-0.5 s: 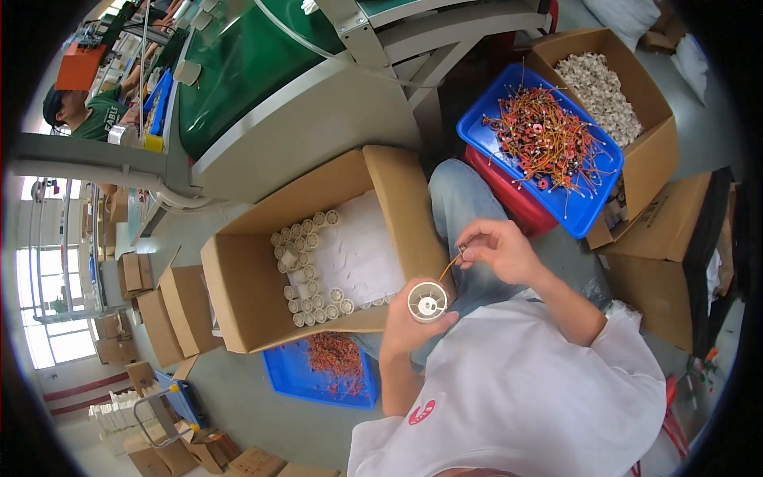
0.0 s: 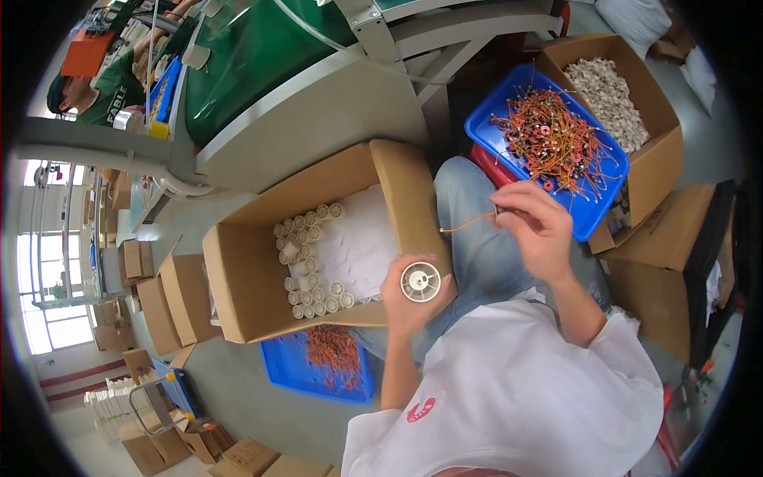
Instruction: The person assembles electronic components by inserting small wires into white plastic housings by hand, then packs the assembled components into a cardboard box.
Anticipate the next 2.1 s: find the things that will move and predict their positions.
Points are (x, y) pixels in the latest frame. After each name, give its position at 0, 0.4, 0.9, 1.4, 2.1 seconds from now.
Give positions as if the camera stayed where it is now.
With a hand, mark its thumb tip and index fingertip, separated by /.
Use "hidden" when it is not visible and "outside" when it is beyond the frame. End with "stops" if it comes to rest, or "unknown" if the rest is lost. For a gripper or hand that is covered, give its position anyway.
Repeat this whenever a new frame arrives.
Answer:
white round plastic housing: (420, 281) (425, 261) (425, 265) (448, 256) (443, 265)
small electronic component with orange wires: (479, 218) (465, 264) (454, 257) (447, 253) hidden
left hand: (450, 282)/(425, 256) (447, 255)/(408, 244) (448, 248)/(409, 244) (459, 262)/(438, 236) (459, 256)/(434, 244)
right hand: (496, 223)/(492, 206) (480, 267)/(481, 250) (469, 262)/(469, 248) (457, 261)/(455, 250) (449, 273)/(443, 261)

